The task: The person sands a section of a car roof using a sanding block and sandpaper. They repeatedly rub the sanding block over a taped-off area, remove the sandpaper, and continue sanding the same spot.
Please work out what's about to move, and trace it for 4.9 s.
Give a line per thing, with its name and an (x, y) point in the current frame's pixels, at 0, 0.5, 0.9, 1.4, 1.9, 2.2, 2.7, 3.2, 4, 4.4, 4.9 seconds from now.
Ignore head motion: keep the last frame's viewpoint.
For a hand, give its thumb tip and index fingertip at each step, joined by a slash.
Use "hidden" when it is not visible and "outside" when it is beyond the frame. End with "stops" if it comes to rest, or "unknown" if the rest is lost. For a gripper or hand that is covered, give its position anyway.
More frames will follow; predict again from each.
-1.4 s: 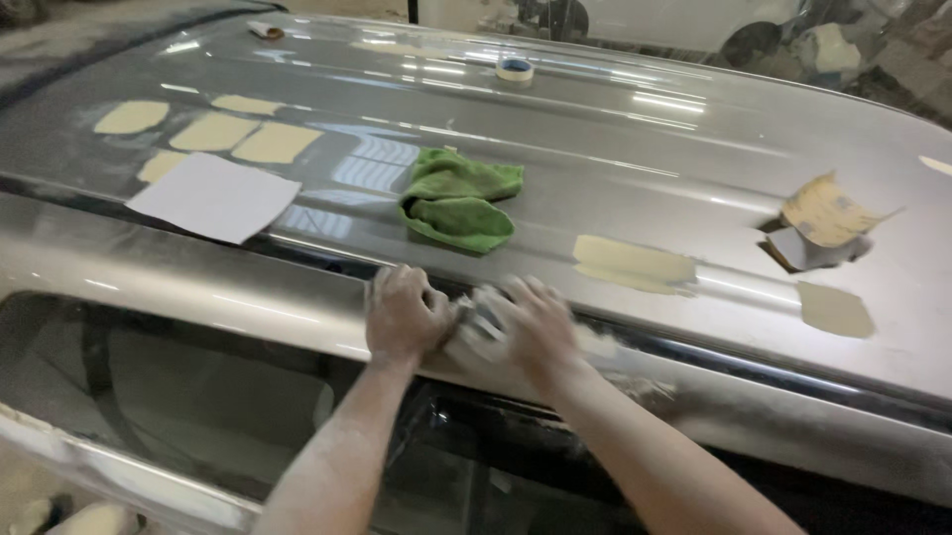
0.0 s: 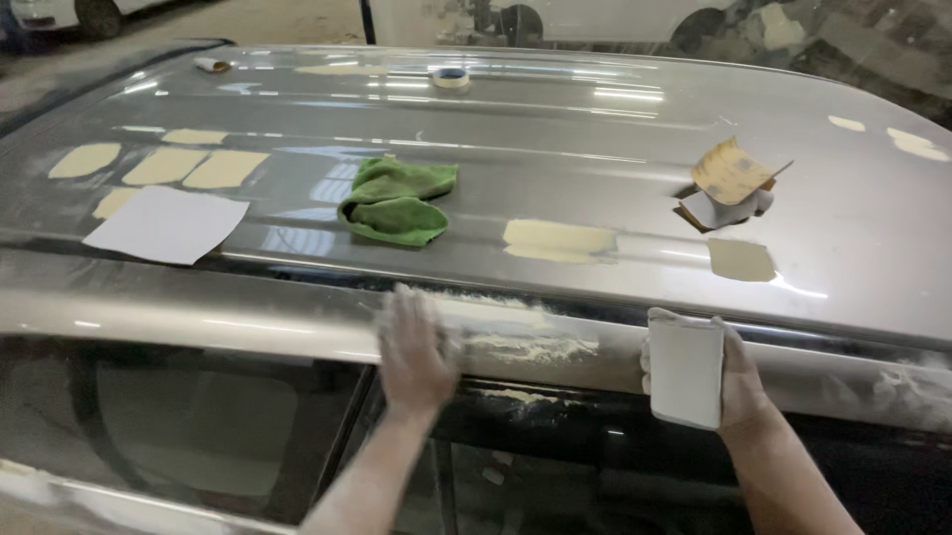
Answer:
sanding block wrapped in gray sandpaper: (686, 373) (691, 380) (686, 381) (678, 379) (676, 378) (674, 377) (654, 361) (517, 330) (468, 320) (456, 321) (462, 336)
left hand: (459, 323)/(422, 289) (622, 386)/(583, 316) (486, 364)/(458, 304) (506, 347)/(471, 304) (530, 347)/(507, 303) (461, 336)/(441, 294) (396, 284)/(388, 293) stops
right hand: (719, 321)/(656, 324) (728, 326)/(658, 311) (723, 325)/(654, 314) (713, 323)/(650, 315) (710, 323)/(648, 317) (710, 322)/(647, 317) (657, 309)/(630, 313) (485, 344)/(505, 307) (441, 335)/(448, 302) (432, 340)/(446, 304) (431, 330)/(441, 297)

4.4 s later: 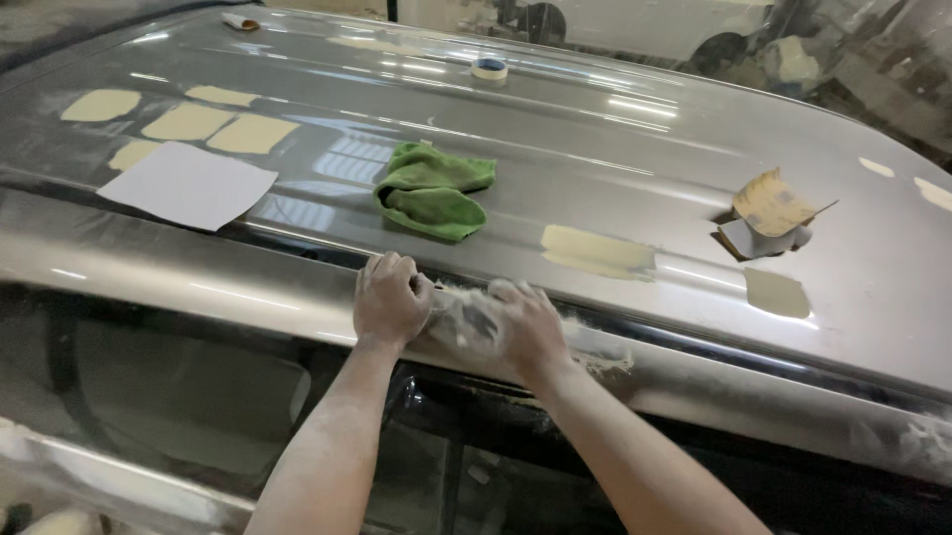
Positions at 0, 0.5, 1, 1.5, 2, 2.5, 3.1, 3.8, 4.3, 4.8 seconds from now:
sanding block wrapped in gray sandpaper: (485, 322) (491, 338) (486, 323) (483, 300) (481, 302) (471, 313) (491, 329) (505, 329) (535, 343) (542, 323)
right hand: (460, 339)/(476, 304) (460, 329)/(473, 296) (463, 321)/(474, 295) (465, 312)/(483, 283) (462, 311)/(479, 280) (450, 318)/(467, 286) (463, 331)/(476, 305) (472, 333)/(490, 298) (502, 342)/(520, 309) (512, 327)/(529, 298)

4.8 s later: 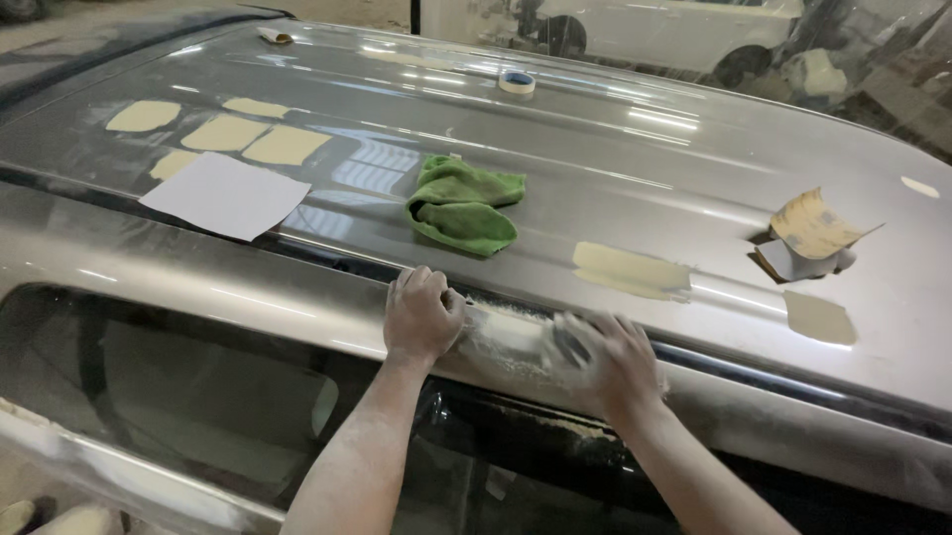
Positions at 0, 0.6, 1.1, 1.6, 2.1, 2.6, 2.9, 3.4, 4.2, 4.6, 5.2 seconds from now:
sanding block wrapped in gray sandpaper: (577, 349) (514, 322) (509, 343) (538, 374) (649, 362) (748, 392) (744, 394) (745, 402) (740, 403) (752, 335) (750, 294)
left hand: (449, 292)/(442, 299) (451, 293)/(444, 300) (449, 292)/(440, 300) (449, 291)/(440, 298) (447, 293)/(439, 295) (606, 398)/(562, 333) (683, 437)/(649, 360) (517, 365)/(489, 309) (579, 353)/(565, 345) (553, 340)/(543, 340) (556, 338)/(543, 341)
right hand: (546, 353)/(564, 323) (492, 334)/(511, 300) (481, 343)/(497, 308) (505, 371)/(519, 338) (636, 314)/(628, 315) (780, 344)/(730, 341) (786, 343)/(725, 343) (787, 350)/(722, 347) (791, 353)/(718, 349) (808, 297)/(753, 297) (770, 242)/(767, 241)

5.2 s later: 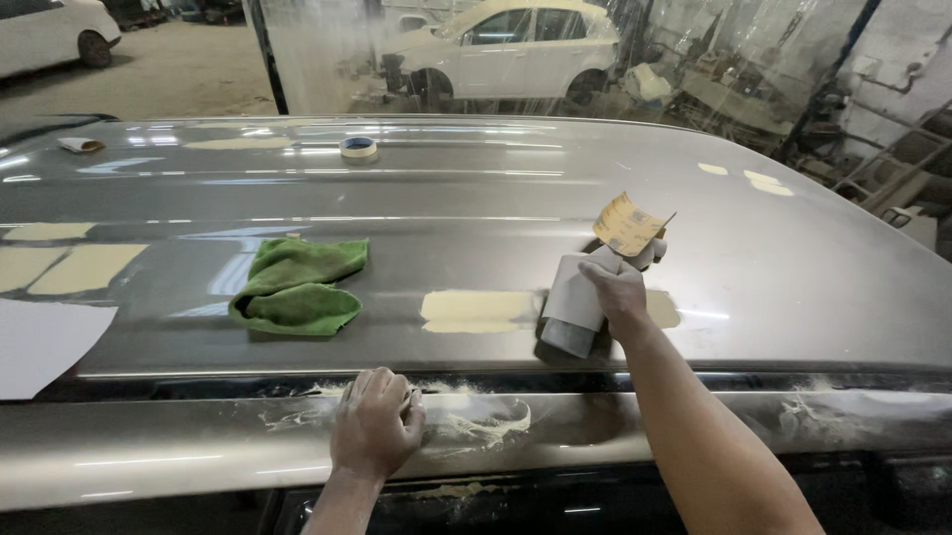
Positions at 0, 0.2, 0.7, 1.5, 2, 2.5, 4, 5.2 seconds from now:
yellow-backed gray sandpaper piece: (628, 224) (629, 224) (635, 214) (488, 375) (470, 389) (509, 361) (429, 438) (411, 433)
left hand: (414, 395)/(402, 402) (415, 397)/(403, 404) (417, 398)/(407, 405) (444, 414)/(408, 392) (456, 408)/(411, 382) (410, 366)/(398, 384) (291, 368)/(282, 381) (288, 368)/(283, 382)
right hand: (577, 253)/(579, 251) (588, 251)/(615, 242) (648, 218)/(659, 220) (515, 363)/(517, 361) (464, 400)/(466, 379) (511, 375)/(504, 362) (466, 438)/(444, 393) (451, 422)/(443, 386)

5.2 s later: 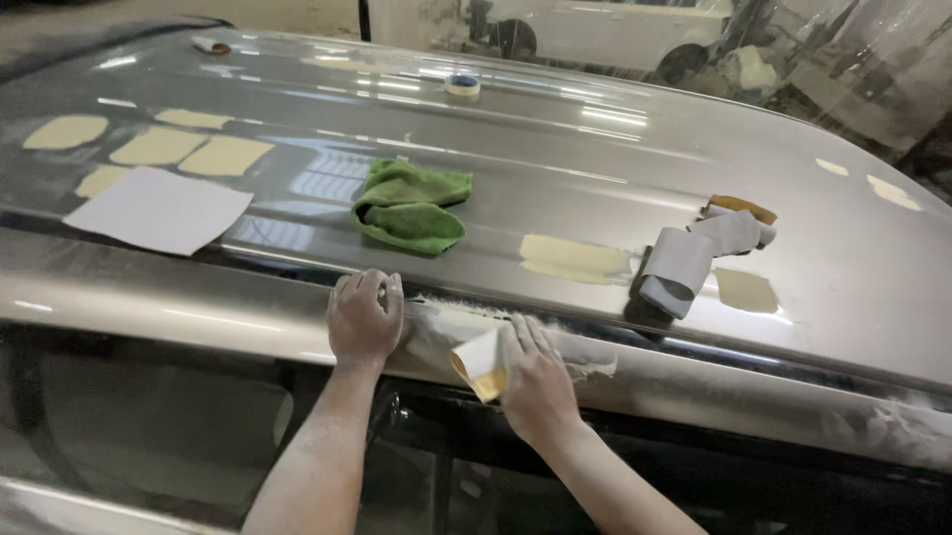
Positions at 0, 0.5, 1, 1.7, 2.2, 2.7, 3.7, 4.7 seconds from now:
yellow-backed gray sandpaper piece: (485, 363) (517, 369) (510, 373) (444, 359) (421, 358) (416, 349) (436, 357) (408, 364)
right hand: (535, 358)/(531, 324) (527, 369)/(529, 334) (519, 365)/(516, 327) (452, 355)/(444, 312) (459, 352)/(443, 309) (466, 349)/(442, 308) (473, 345)/(450, 307) (404, 369)/(438, 362)

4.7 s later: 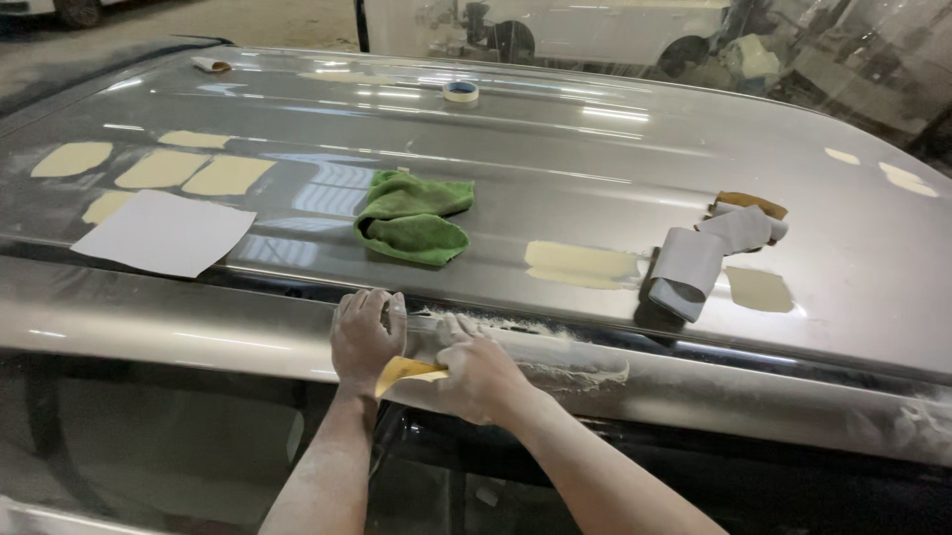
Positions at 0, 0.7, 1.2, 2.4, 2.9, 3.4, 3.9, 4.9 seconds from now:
sanding block wrapped in gray sandpaper: (686, 273) (686, 273) (686, 273) (686, 273) (675, 254) (632, 262) (615, 264) (574, 261)
yellow-backed gray sandpaper piece: (415, 380) (610, 357) (802, 267) (743, 275) (765, 286) stops
left hand: (399, 296)/(388, 303) (397, 296)/(389, 301) (396, 294)/(387, 301) (396, 289)/(387, 304) (399, 291)/(389, 300) (402, 293)/(391, 306) (436, 286)/(416, 275) (551, 281)/(542, 261)
right hand: (411, 384)/(446, 375) (622, 368)/(605, 359) (801, 283)/(797, 282) (714, 261)/(733, 252) (633, 275)/(709, 198) (617, 280)/(662, 235) (621, 275)/(635, 248) (562, 293)/(588, 247)

